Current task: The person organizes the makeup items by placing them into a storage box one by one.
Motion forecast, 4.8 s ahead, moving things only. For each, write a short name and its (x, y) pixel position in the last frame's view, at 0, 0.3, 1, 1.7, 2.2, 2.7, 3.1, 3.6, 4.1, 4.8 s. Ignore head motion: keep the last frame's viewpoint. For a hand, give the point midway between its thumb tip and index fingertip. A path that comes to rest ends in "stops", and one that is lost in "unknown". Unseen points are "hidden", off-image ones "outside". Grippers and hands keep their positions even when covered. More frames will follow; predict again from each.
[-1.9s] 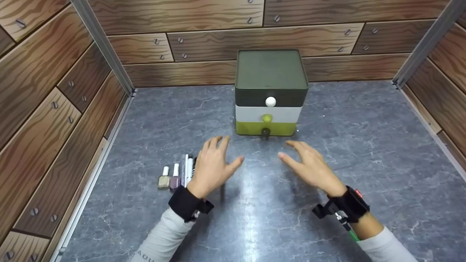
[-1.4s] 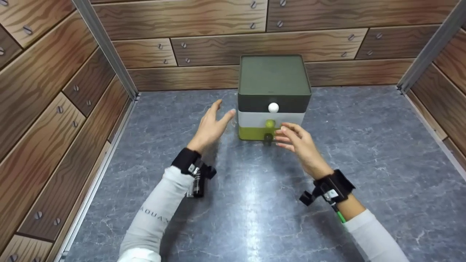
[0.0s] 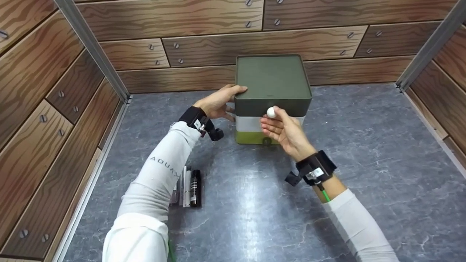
dark green drawer with white knob: (272, 108) (273, 110) (273, 117) (274, 127) (274, 132) (276, 138) stops
left hand: (249, 93) (249, 93) (250, 92) (250, 92) (250, 93) (250, 92) (247, 92) (214, 115) (185, 153) (174, 191)
right hand: (276, 116) (276, 119) (277, 131) (280, 146) (279, 158) (282, 168) (278, 168) (276, 172) (279, 172) (281, 175)

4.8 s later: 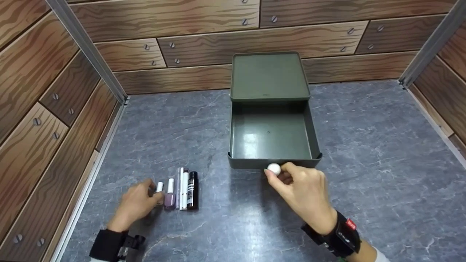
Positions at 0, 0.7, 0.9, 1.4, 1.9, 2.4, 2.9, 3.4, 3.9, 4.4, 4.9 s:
beige nail polish bottle: (158, 194) (158, 193) (156, 194) (157, 193) (164, 185) (197, 159) (237, 143) (258, 139) (271, 142) (280, 140) (284, 140)
left hand: (170, 194) (169, 198) (169, 198) (168, 197) (174, 184) (205, 162) (244, 146) (264, 143) (275, 140) (291, 136) (291, 135)

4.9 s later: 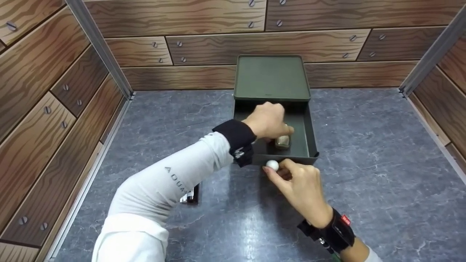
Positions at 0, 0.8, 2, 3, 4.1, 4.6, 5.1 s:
purple nail polish bottle: (171, 188) (171, 188) (171, 188) (183, 158) (232, 126) (251, 123) (258, 129)
left hand: (291, 135) (227, 136) (184, 184) (196, 151) (244, 118) (261, 116) (267, 124)

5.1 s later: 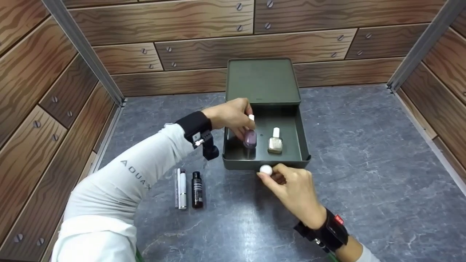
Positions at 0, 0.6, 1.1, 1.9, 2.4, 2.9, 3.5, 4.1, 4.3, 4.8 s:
dark green drawer with white knob: (265, 139) (265, 139) (265, 139) (265, 139) (265, 139) (265, 140) (265, 139) (264, 135) (264, 133) (264, 128)
left hand: (260, 129) (263, 133) (260, 136) (240, 88) (247, 104) (247, 102) (244, 99) (244, 100) (246, 101) (247, 103)
right hand: (272, 178) (271, 179) (271, 179) (272, 179) (272, 180) (272, 178) (273, 176) (272, 168) (271, 163) (270, 152)

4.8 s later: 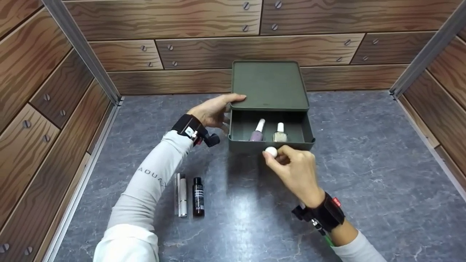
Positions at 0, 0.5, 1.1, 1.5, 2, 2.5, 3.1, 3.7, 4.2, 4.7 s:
dark green drawer with white knob: (271, 134) (270, 128) (270, 120) stops
white drawer with lime knob: hidden hidden (258, 132) (258, 132) (258, 132) (262, 132) (264, 136) (267, 140) (267, 146) (268, 151)
right hand: (277, 160) (275, 148) (274, 134) (273, 130) (271, 138) (269, 143) (268, 148) (269, 158) (270, 168) (272, 179)

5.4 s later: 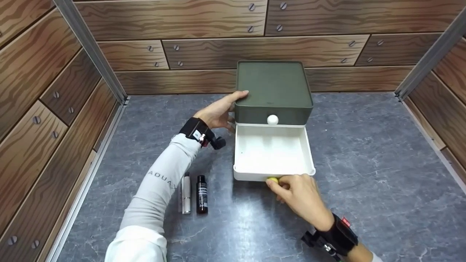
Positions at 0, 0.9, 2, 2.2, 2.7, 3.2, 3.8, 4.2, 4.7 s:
thin lavender makeup pencil: (180, 194) (180, 194) (180, 194) (180, 194) (180, 194) (180, 194) (180, 192) (177, 192) (175, 180)
left hand: (253, 102) (253, 101) (246, 105) (237, 116) (206, 152) (186, 182) (188, 190) (186, 192) (184, 181)

